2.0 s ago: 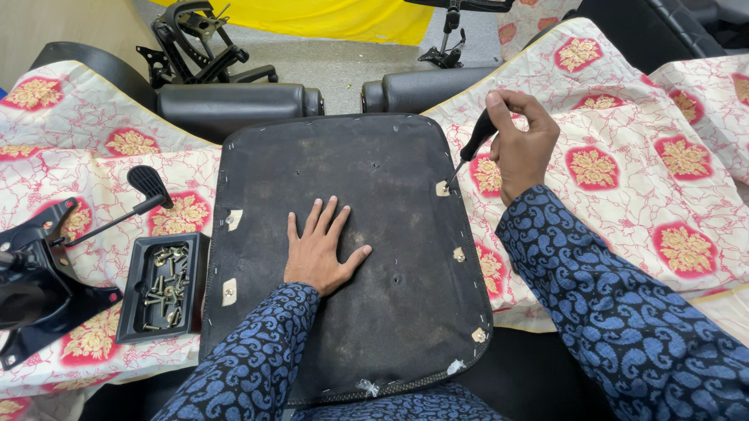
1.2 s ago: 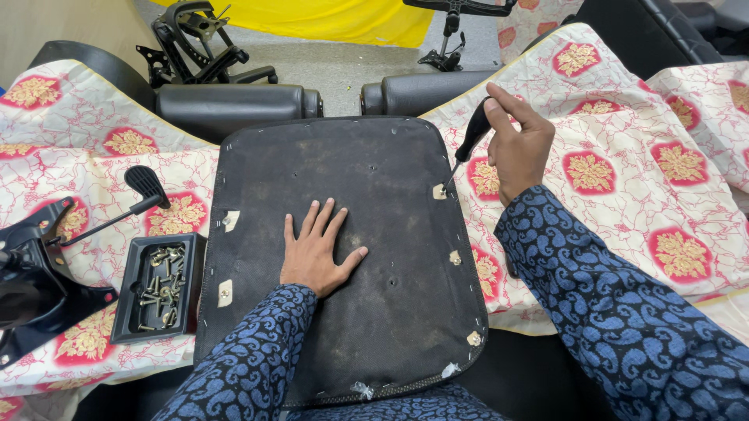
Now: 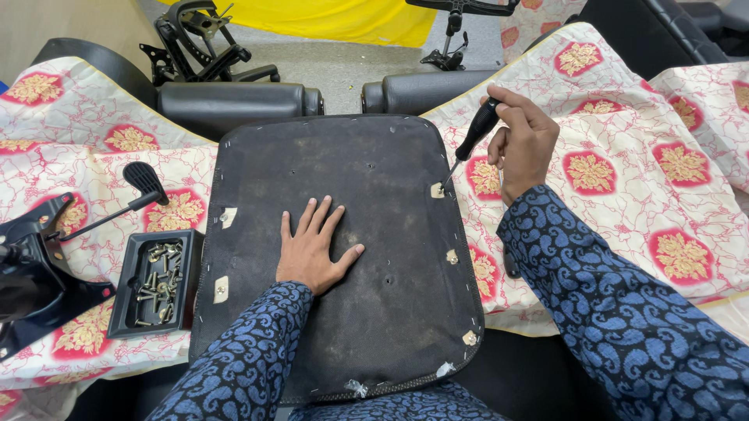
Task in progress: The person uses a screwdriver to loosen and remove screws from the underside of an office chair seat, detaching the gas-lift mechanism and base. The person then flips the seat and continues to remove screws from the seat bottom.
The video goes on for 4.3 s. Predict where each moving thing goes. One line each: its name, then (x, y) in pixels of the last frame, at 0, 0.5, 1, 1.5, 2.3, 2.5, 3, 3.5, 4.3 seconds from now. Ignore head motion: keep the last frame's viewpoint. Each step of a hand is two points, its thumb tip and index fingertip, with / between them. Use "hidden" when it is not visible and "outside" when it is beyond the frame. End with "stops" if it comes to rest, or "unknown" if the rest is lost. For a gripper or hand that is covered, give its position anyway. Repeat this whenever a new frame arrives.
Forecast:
left hand: (362, 249)/(340, 207) (363, 250)/(340, 208) (434, 245)/(425, 192) (444, 260)/(438, 222) (445, 260)/(437, 223) (444, 261)/(437, 223) (424, 245)/(414, 205) (362, 238)/(330, 195) (346, 241)/(313, 202)
right hand: (502, 108)/(490, 91) (493, 103)/(482, 88) (487, 104)/(491, 92) (487, 103)/(493, 88) (490, 104)/(485, 89) (495, 101)/(488, 95) (500, 104)/(489, 92) (495, 106)/(483, 93) (480, 102)/(480, 100)

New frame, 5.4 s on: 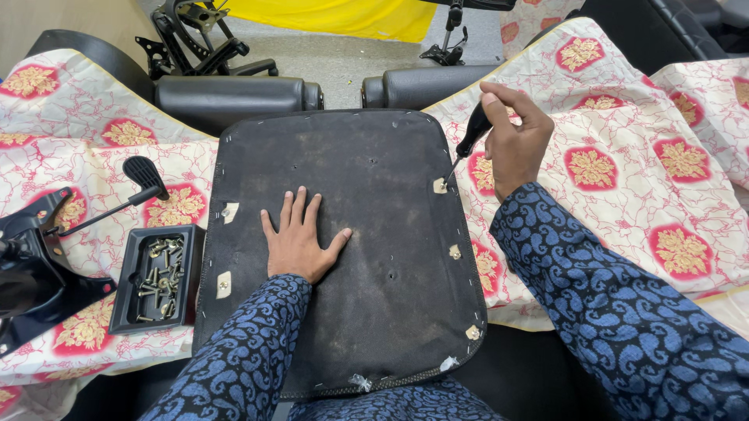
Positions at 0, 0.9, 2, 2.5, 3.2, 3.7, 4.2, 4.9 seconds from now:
right hand: (487, 102)/(483, 90) (504, 103)/(503, 84) (490, 96)/(496, 78) (496, 92)/(498, 78) (502, 100)/(495, 81) (507, 102)/(495, 82) (498, 99)/(497, 81) (502, 92)/(502, 81)

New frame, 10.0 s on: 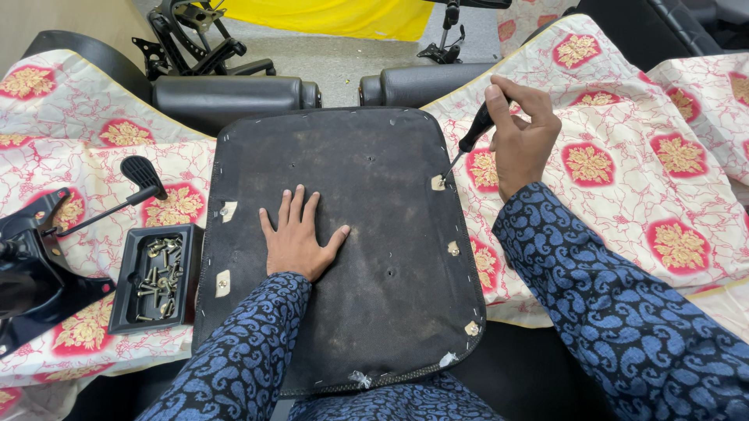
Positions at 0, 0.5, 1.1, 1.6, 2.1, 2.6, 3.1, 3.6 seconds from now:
right hand: (492, 95)/(495, 83) (496, 95)/(492, 83) (490, 85)/(491, 78) (487, 90)/(487, 80) (499, 89)/(494, 79) (507, 91)/(490, 73) (492, 88)/(497, 68) (487, 87)/(488, 69)

